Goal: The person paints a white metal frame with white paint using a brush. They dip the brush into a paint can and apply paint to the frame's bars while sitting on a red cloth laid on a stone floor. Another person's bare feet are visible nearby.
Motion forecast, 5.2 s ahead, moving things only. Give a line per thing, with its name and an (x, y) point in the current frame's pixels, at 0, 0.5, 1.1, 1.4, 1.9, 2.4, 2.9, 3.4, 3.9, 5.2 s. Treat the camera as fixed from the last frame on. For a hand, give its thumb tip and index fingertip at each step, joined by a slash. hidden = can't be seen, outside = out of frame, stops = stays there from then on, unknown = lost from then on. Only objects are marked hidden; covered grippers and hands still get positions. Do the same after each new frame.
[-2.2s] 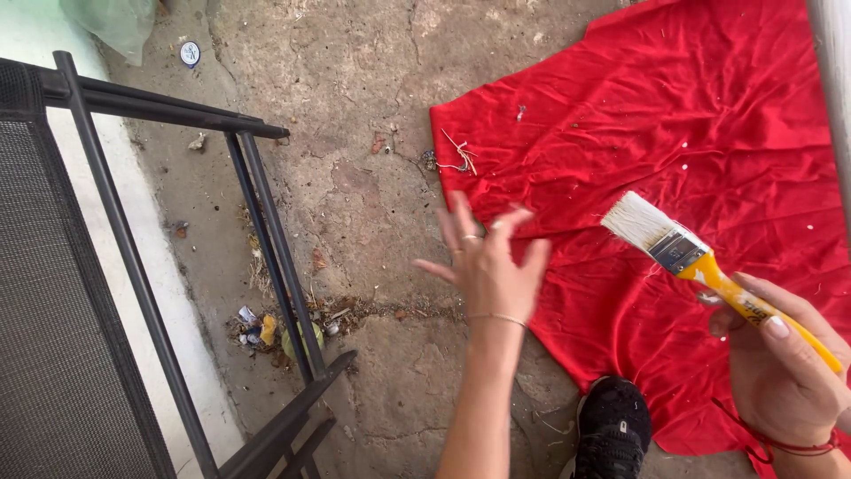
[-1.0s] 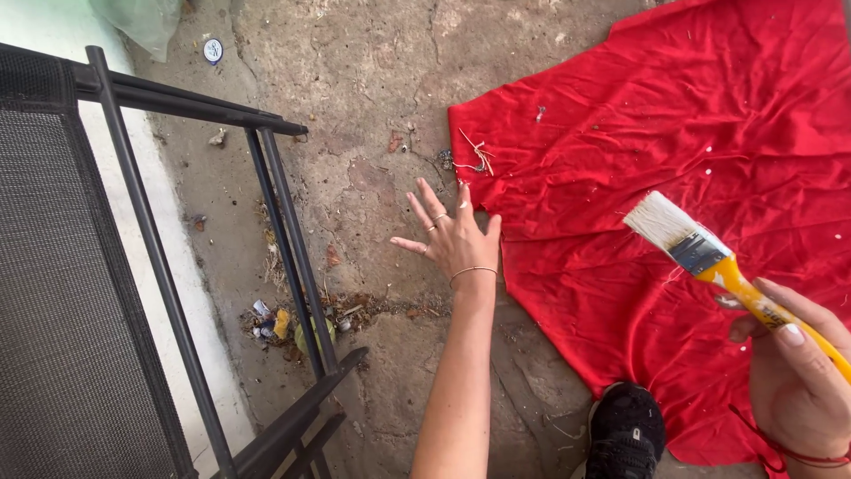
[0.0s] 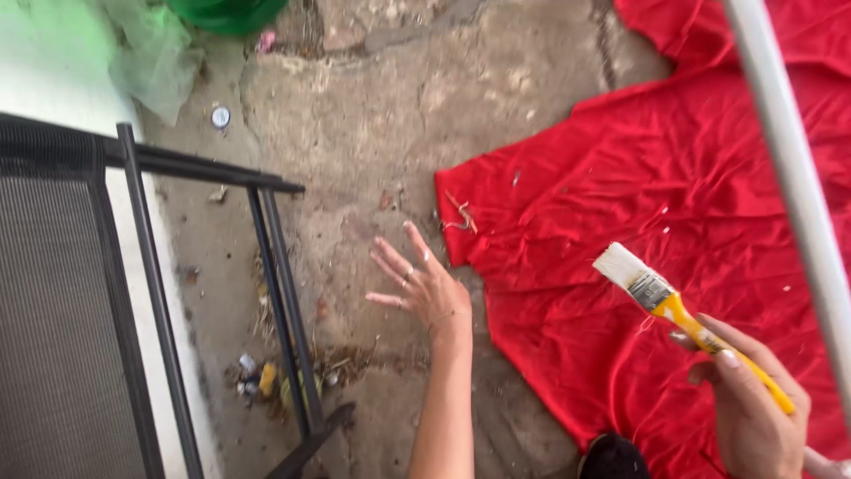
yellow-handled paintbrush: (672, 309) (656, 89) outside outside outside outside outside outside outside outside
left hand: (441, 290)/(405, 227) (514, 225)/(496, 207) (502, 230)/(499, 203) (508, 230)/(500, 209) (516, 225)/(501, 207) (511, 229)/(501, 209) (511, 220)/(501, 202) (515, 229)/(502, 209) stops
right hand: (722, 357)/(710, 319) (674, 117)/(677, 98) outside outside outside outside outside outside outside outside

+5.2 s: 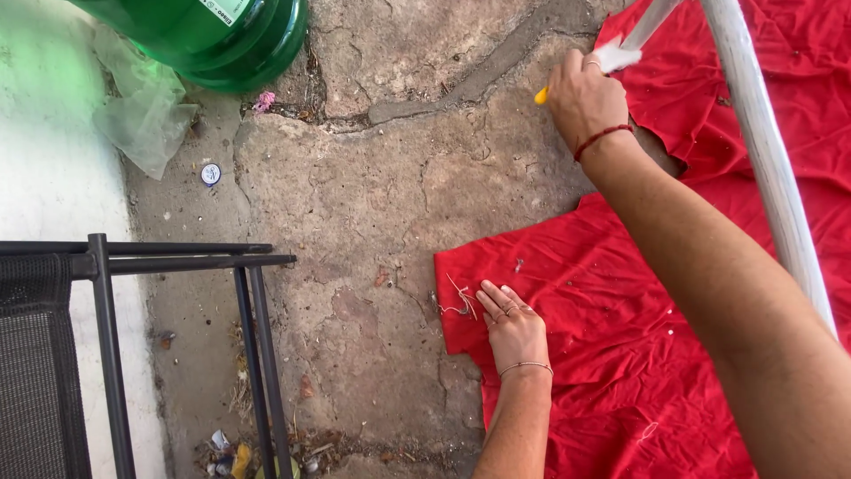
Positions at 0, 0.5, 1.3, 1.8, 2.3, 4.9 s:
yellow-handled paintbrush: (589, 69) (591, 88) (623, 42) (753, 47) outside hidden
left hand: (515, 313)/(503, 289) (510, 316)/(502, 290) (513, 316)/(504, 290) (507, 311)/(501, 285) (545, 382)/(504, 317) (538, 465)/(538, 370)
right hand: (565, 83)/(577, 83) (576, 104)/(574, 103) (584, 83)/(591, 71) (731, 66)/(740, 60) outside unknown

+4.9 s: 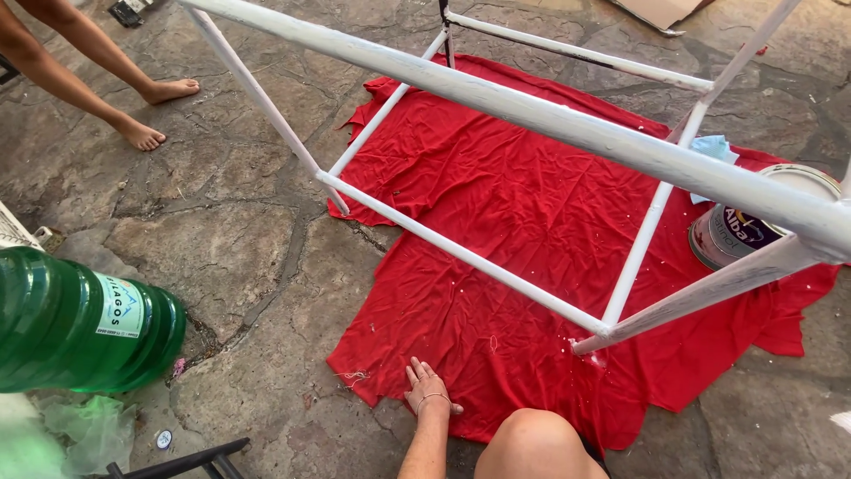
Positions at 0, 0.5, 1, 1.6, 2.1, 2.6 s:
yellow-handled paintbrush: hidden hidden hidden outside (822, 239) outside
left hand: (463, 413)/(421, 363) (467, 409)/(423, 364) (469, 411)/(426, 367) (453, 410)/(415, 365) (446, 416)/(410, 369) (446, 417)/(410, 371)

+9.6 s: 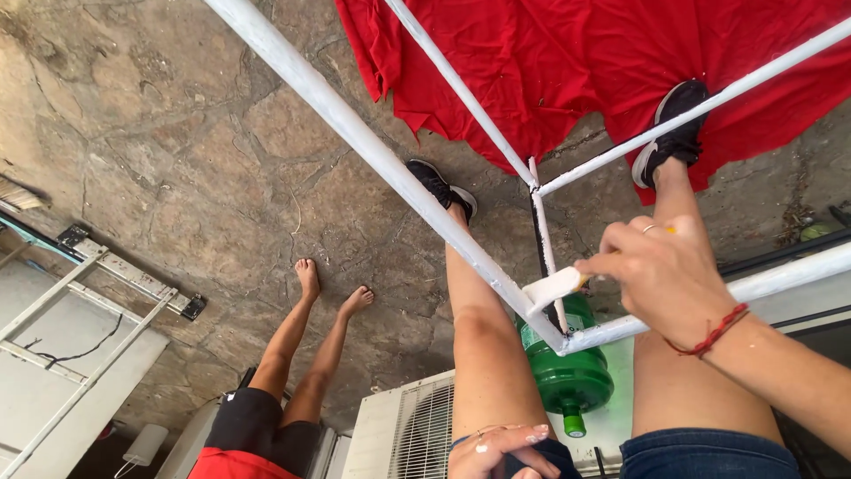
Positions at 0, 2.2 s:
yellow-handled paintbrush: (589, 273) (681, 263)
left hand: (538, 463)/(544, 431) (536, 432)/(534, 403)
right hand: (630, 263)/(579, 273) (680, 241)/(675, 246)

